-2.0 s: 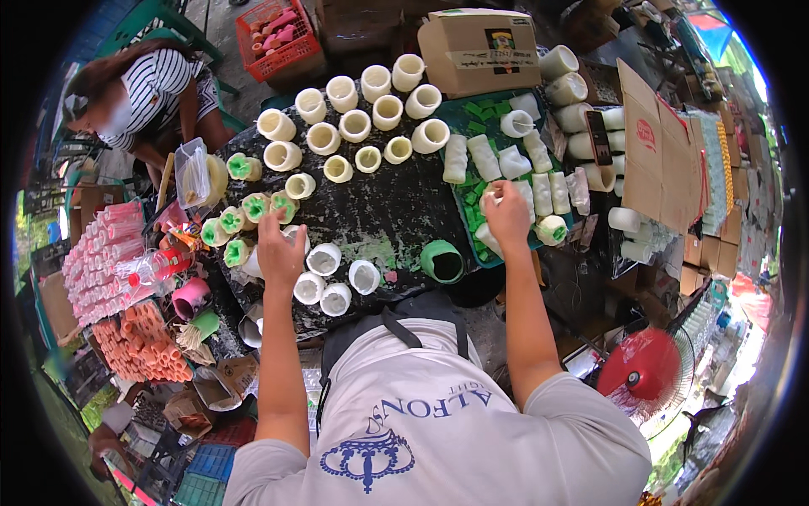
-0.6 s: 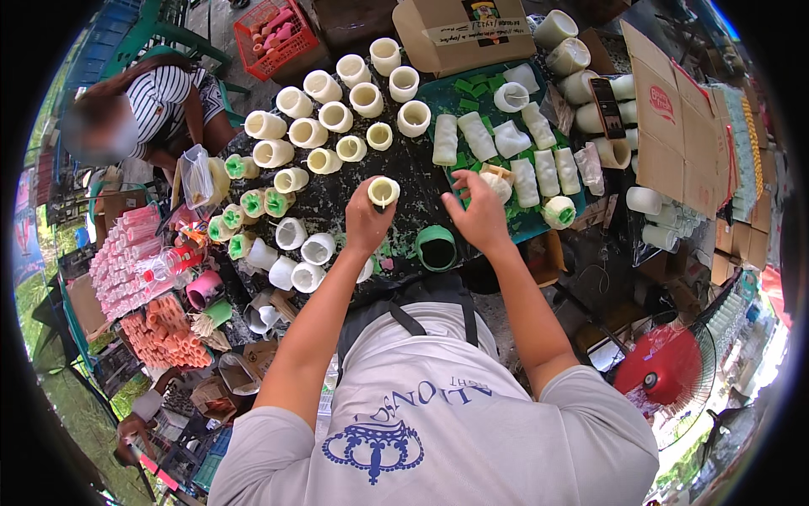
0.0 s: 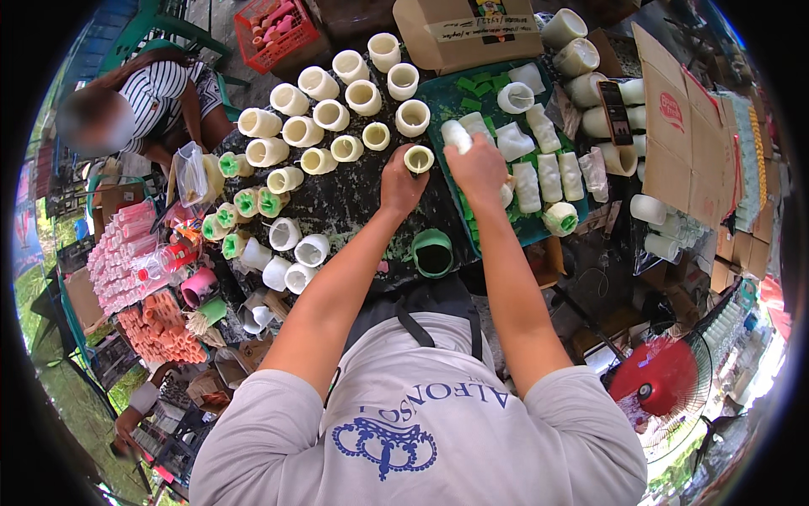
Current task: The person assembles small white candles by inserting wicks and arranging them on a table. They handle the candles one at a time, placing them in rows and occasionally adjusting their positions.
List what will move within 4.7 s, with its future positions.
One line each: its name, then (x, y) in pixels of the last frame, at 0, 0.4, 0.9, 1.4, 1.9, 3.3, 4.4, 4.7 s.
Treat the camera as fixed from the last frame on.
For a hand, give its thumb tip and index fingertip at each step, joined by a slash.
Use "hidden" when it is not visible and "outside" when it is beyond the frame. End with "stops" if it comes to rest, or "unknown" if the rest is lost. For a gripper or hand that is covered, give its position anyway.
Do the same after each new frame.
cream candle mold: (456, 137) (489, 179) (380, 199) (392, 173) stops
cream candle mold: (477, 128) (477, 128) (477, 128) (478, 133) (502, 160) (354, 181) stops
left hand: (426, 166)/(416, 147) (427, 170)/(412, 143) (401, 200)/(385, 181) (407, 177)/(388, 158) (399, 199)/(368, 173) (374, 188)/(344, 171) (310, 179)/(292, 166) (309, 177)/(290, 165)
right hand: (449, 148)/(471, 144) (489, 186)/(504, 170) (430, 178)/(442, 163) (474, 154)/(497, 145) (502, 171)/(528, 153) (458, 218)/(464, 202) (479, 208)/(482, 197) (474, 206)/(478, 195)

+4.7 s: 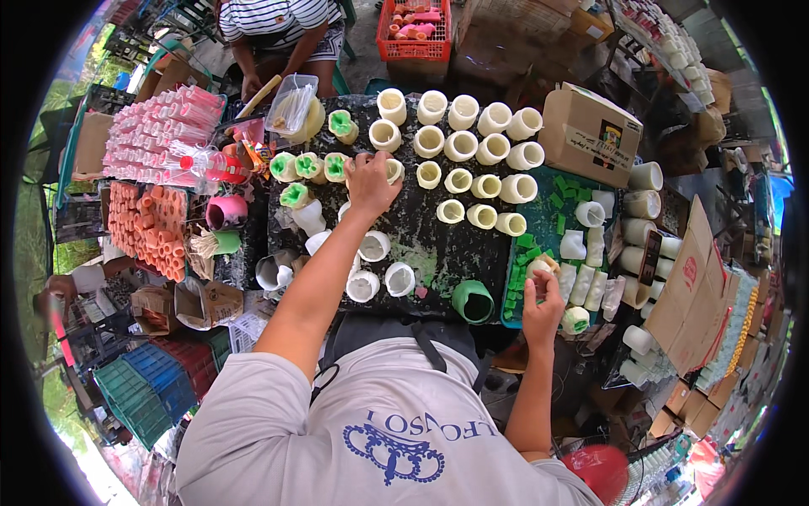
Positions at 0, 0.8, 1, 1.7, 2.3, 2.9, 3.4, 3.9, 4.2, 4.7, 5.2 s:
cream candle mold: (566, 281) (566, 281) (566, 281) (558, 283) (551, 281) (463, 248) (371, 226) (421, 206) (422, 206) (428, 206) (428, 206)
cream candle mold: (582, 285) (582, 285) (582, 285) (582, 285) (582, 285) (583, 282) (598, 288) (556, 280) (542, 273) (403, 237) (393, 202)
left hand: (399, 180)/(390, 160) (395, 146)/(374, 124) (398, 145)/(380, 121) (414, 159)/(408, 130) (517, 287)/(531, 249) (473, 267)/(478, 239) (395, 240)/(379, 219) (431, 216)/(420, 194) (423, 223)/(411, 193) (418, 239)/(407, 218) (407, 208)/(393, 192)
right hand: (530, 281)/(535, 273) (531, 288)/(536, 280) (533, 293)/(538, 286) (552, 301)/(567, 299) (550, 295)/(561, 294) (578, 284)/(589, 287) (595, 292)/(603, 295) (557, 288)/(575, 276) (543, 286)/(563, 268) (414, 274)/(435, 239) (490, 285)/(501, 270)

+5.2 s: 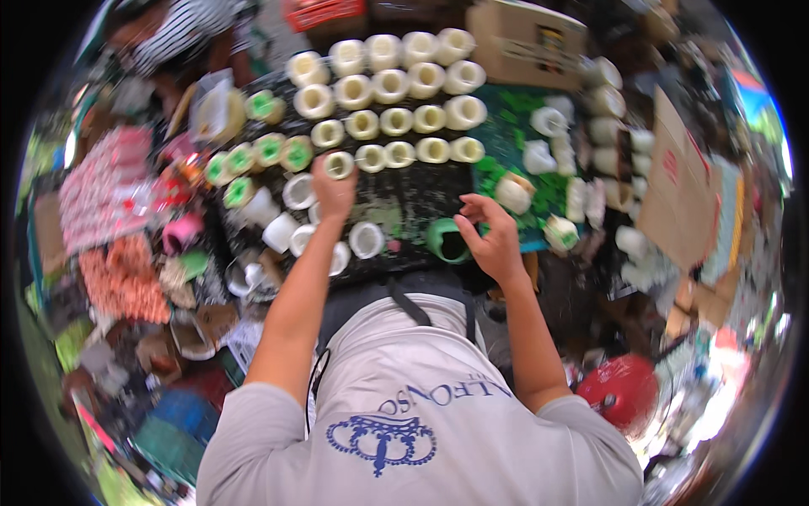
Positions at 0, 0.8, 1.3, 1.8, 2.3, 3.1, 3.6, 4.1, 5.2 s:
cream candle mold: (575, 199) (593, 195) (477, 179) (467, 178) (478, 187) (467, 172) stops
green plastic cup: (446, 239) (446, 239) (446, 239) (446, 239) (446, 239) (446, 239) (442, 238) (515, 232) (502, 107)
left hand: (354, 166)/(334, 156) (352, 177)/(314, 152) (369, 175)/(351, 146) (361, 172)/(347, 150) (364, 176)/(346, 149) (370, 238)/(363, 212) (420, 234)/(419, 213) (459, 171)/(455, 174) (378, 246)/(371, 230)
right hand: (458, 219)/(465, 200) (582, 203)/(593, 205) (465, 190)/(483, 172) (456, 186)/(474, 170) (470, 197)/(487, 181) (452, 185)/(473, 162) (443, 246)/(457, 214) (541, 241)/(537, 218) (436, 258)/(433, 237)

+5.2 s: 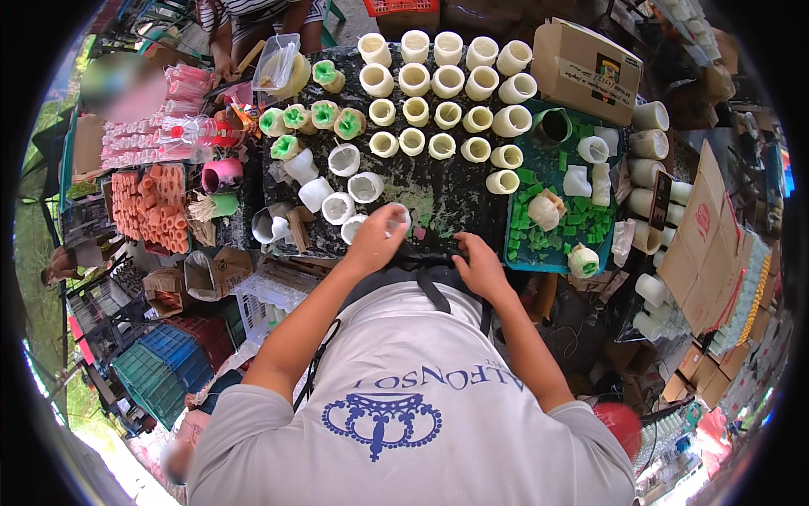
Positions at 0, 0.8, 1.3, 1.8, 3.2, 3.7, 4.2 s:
translucent white mold: (396, 219) (389, 220) (383, 212) (456, 212) (455, 187) stops
left hand: (405, 228)/(403, 212) (389, 233)/(400, 209) (382, 219)/(382, 190) (451, 223)/(464, 197) (425, 212)/(432, 202) stops
right hand: (458, 255)/(460, 234) (426, 216)/(460, 192) (417, 213)/(442, 185) (406, 217)/(421, 196) (419, 213)/(428, 208) (409, 212)/(431, 204) (415, 212)/(434, 205)

